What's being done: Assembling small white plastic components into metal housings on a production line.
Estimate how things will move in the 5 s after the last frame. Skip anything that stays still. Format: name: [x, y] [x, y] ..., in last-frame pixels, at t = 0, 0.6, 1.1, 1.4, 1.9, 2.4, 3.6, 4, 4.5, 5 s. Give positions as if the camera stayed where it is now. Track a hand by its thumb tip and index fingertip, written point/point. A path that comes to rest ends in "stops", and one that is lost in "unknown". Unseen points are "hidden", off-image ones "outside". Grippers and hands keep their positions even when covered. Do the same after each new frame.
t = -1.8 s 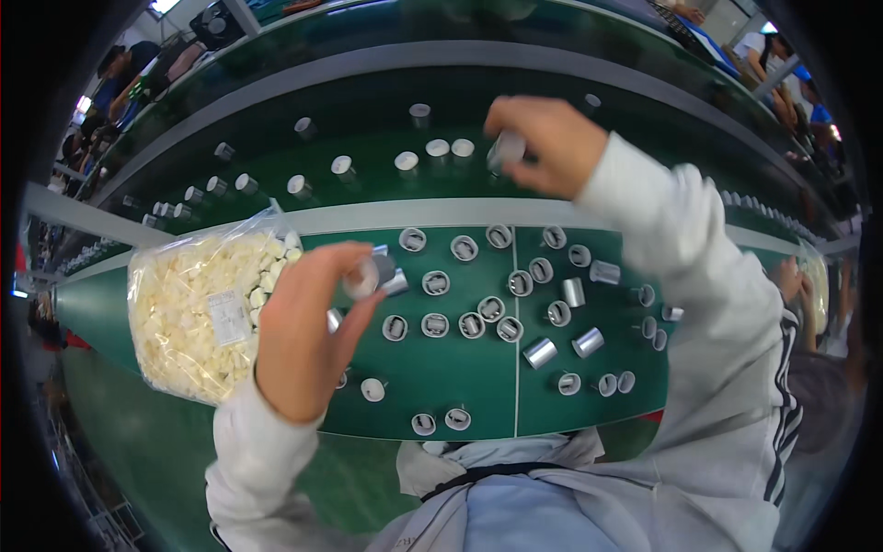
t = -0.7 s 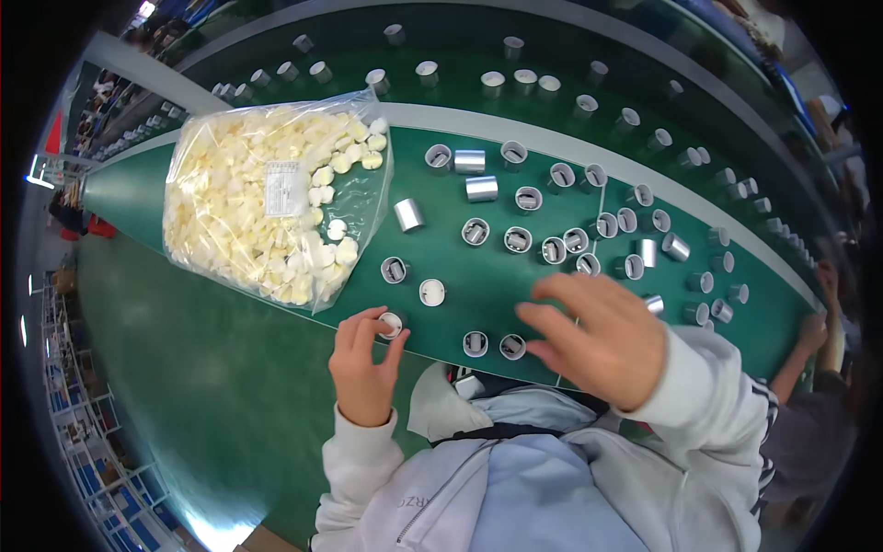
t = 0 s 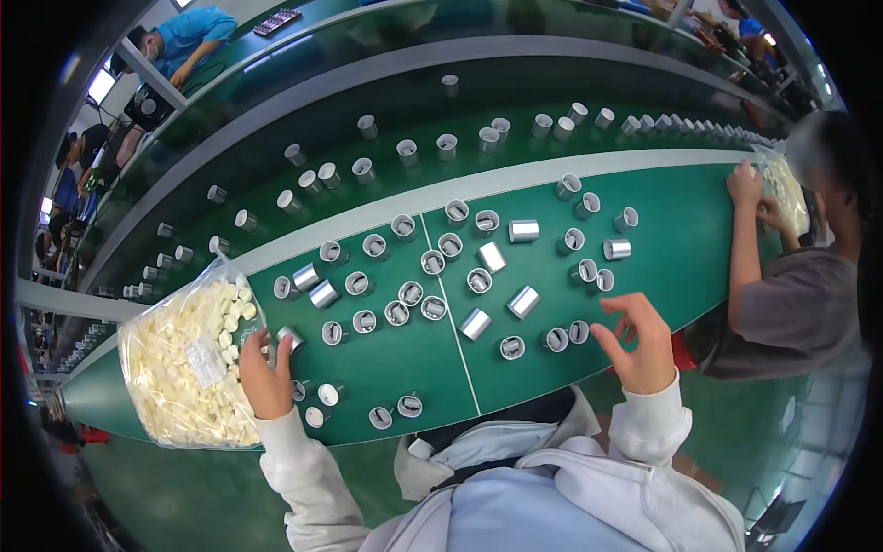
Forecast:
cylindrical metal housing: [287, 339] [286, 342] [286, 340] [288, 348] [326, 438] [368, 459] [295, 332] [290, 325] stops
white plastic insert: hidden [288, 340] [290, 338] [293, 345] [337, 443] hidden [403, 338] [355, 341] [287, 226] [426, 514]
cylindrical metal housing: [363, 168] [363, 168] [363, 168] [363, 168] [363, 168] [363, 168] [363, 168] [363, 168] [363, 168] [291, 204]
left hand: [283, 341]/[267, 333] [298, 352]/[281, 338] [299, 351]/[283, 339] [298, 357]/[281, 345] [351, 452]/[307, 430] [387, 471]/[359, 461] [311, 349]/[290, 319] [308, 339]/[287, 296] [281, 243]/[286, 230] [294, 218]/[293, 191]
right hand: [601, 327]/[609, 307] [602, 294]/[601, 276] [585, 298]/[581, 279] [501, 344]/[490, 324] [361, 432]/[325, 429] [402, 457]/[391, 461] [431, 355]/[421, 307] [381, 334]/[348, 328] [307, 251]/[289, 228] [456, 520]/[426, 505]

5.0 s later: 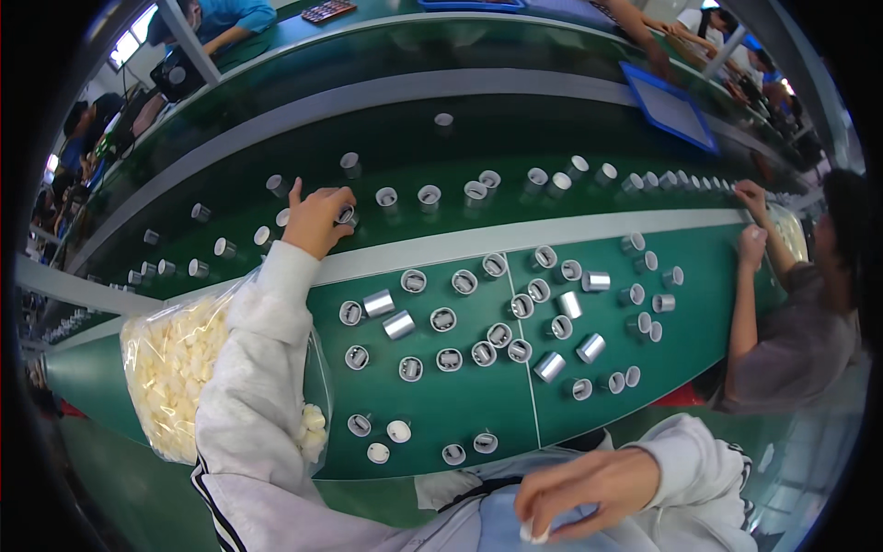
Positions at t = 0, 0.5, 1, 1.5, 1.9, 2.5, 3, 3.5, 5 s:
white plastic insert: [533, 531] [585, 534] [613, 389] [595, 352] [563, 420] [558, 446] [526, 409] [319, 206] [269, 244]
cylindrical metal housing: [345, 215] [463, 411] [448, 397] stops
cylindrical metal housing: [386, 199] [386, 199] [386, 199] [416, 258] [533, 420] [558, 449] [524, 413] [319, 209] [272, 247]
left hand: [349, 232]/[352, 203] [457, 422]/[474, 396] [383, 254]/[381, 206] [437, 279]/[426, 229] [514, 431]/[530, 380] [524, 451]/[555, 407] [494, 432]/[521, 381] [326, 224]/[312, 202] [303, 289]/[300, 269]
right hand: [557, 533]/[535, 524] [598, 535]/[588, 532] [620, 420]/[624, 394] [586, 386]/[607, 359] [570, 437]/[581, 432] [563, 464]/[568, 459] [528, 434]/[536, 416] [532, 364]/[508, 343] [323, 303]/[305, 287]

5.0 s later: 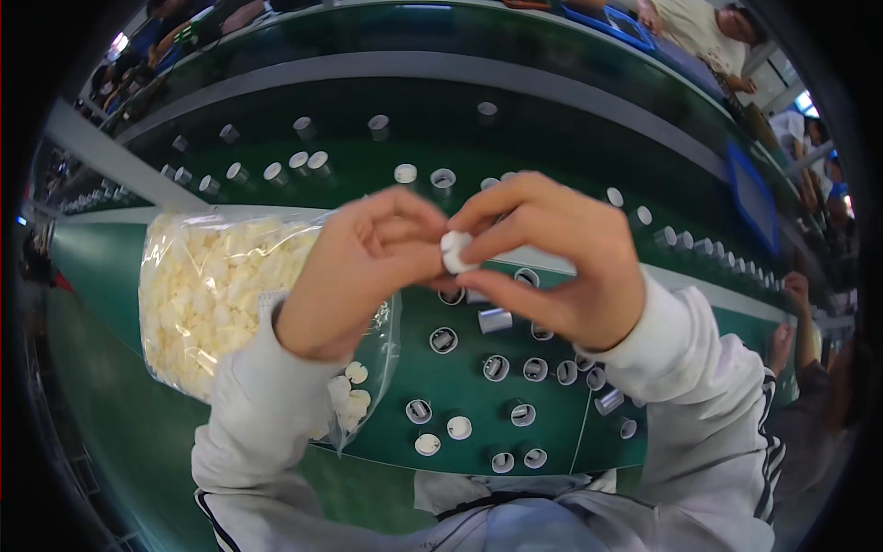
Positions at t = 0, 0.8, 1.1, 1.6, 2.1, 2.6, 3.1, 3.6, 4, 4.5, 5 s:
cylindrical metal housing: [443, 182] [525, 409] [543, 459] [558, 490] [552, 495] [549, 448] [484, 390] [486, 390] [482, 415] [480, 449] [489, 284]
white plastic insert: [457, 251] [648, 443] [629, 500] [622, 526] [609, 526] [577, 477] [477, 401] [475, 401] [474, 440] [483, 486] hidden
left hand: [446, 253]/[444, 227] [577, 450]/[598, 389] [593, 484]/[611, 444] [612, 496]/[630, 475] [603, 511]/[613, 480] [550, 474]/[583, 435] [497, 413]/[479, 349] [482, 417]/[466, 351] [480, 444]/[460, 388] [491, 490]/[478, 438] [436, 413]/[405, 350]
right hand: [483, 282]/[482, 254] [630, 465]/[673, 447] [605, 522]/[653, 513] [604, 547]/[644, 544] [592, 548]/[628, 538] [571, 494]/[595, 482] [498, 423]/[498, 390] [488, 426]/[481, 394] [509, 462]/[485, 444] [528, 506]/[508, 486] [519, 319]/[526, 305]

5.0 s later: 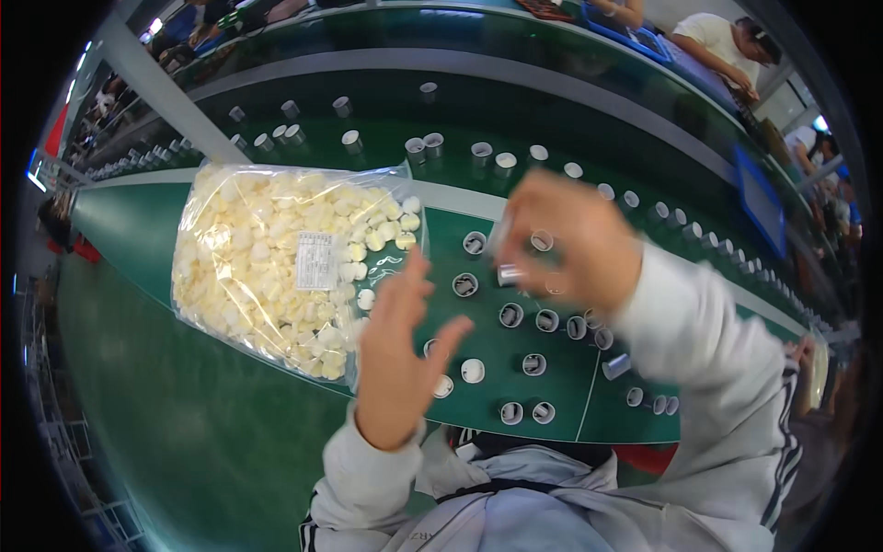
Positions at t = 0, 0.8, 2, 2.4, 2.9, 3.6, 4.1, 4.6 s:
left hand: [454, 319]/[435, 254] [393, 146]/[397, 130] [604, 416]/[624, 382] unknown
right hand: [527, 241]/[532, 227] [754, 494]/[765, 477] [746, 445]/[767, 422] [765, 523]/[785, 504] [820, 449]/[832, 426] [716, 83]/[705, 49] unknown

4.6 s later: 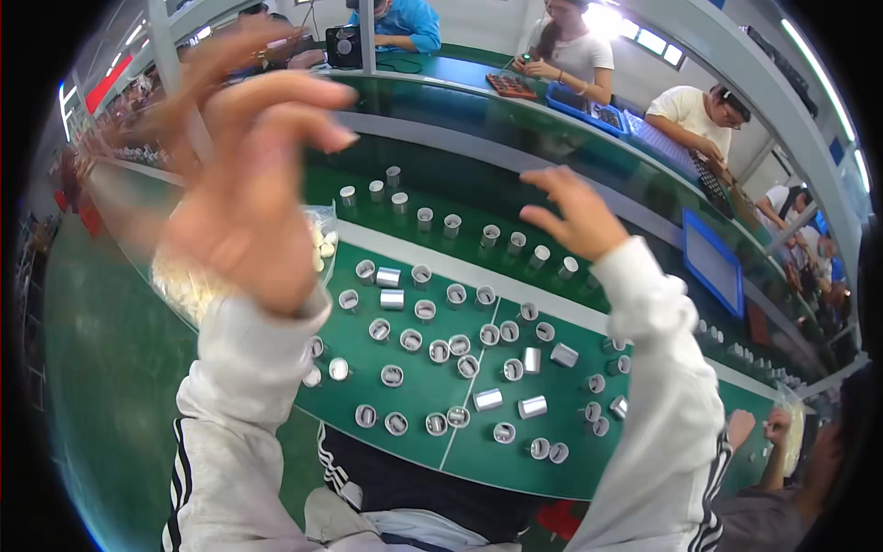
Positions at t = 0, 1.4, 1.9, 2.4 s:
cylindrical metal housing: hidden [606, 452] [568, 472] [568, 472]
left hand: [353, 129]/[348, 60] [466, 463]/[480, 441] [491, 442]/[490, 424] [290, 307]/[300, 300]
right hand: [533, 218]/[532, 181] [580, 443]/[607, 431] [617, 460]/[642, 441] [621, 459]/[642, 439]

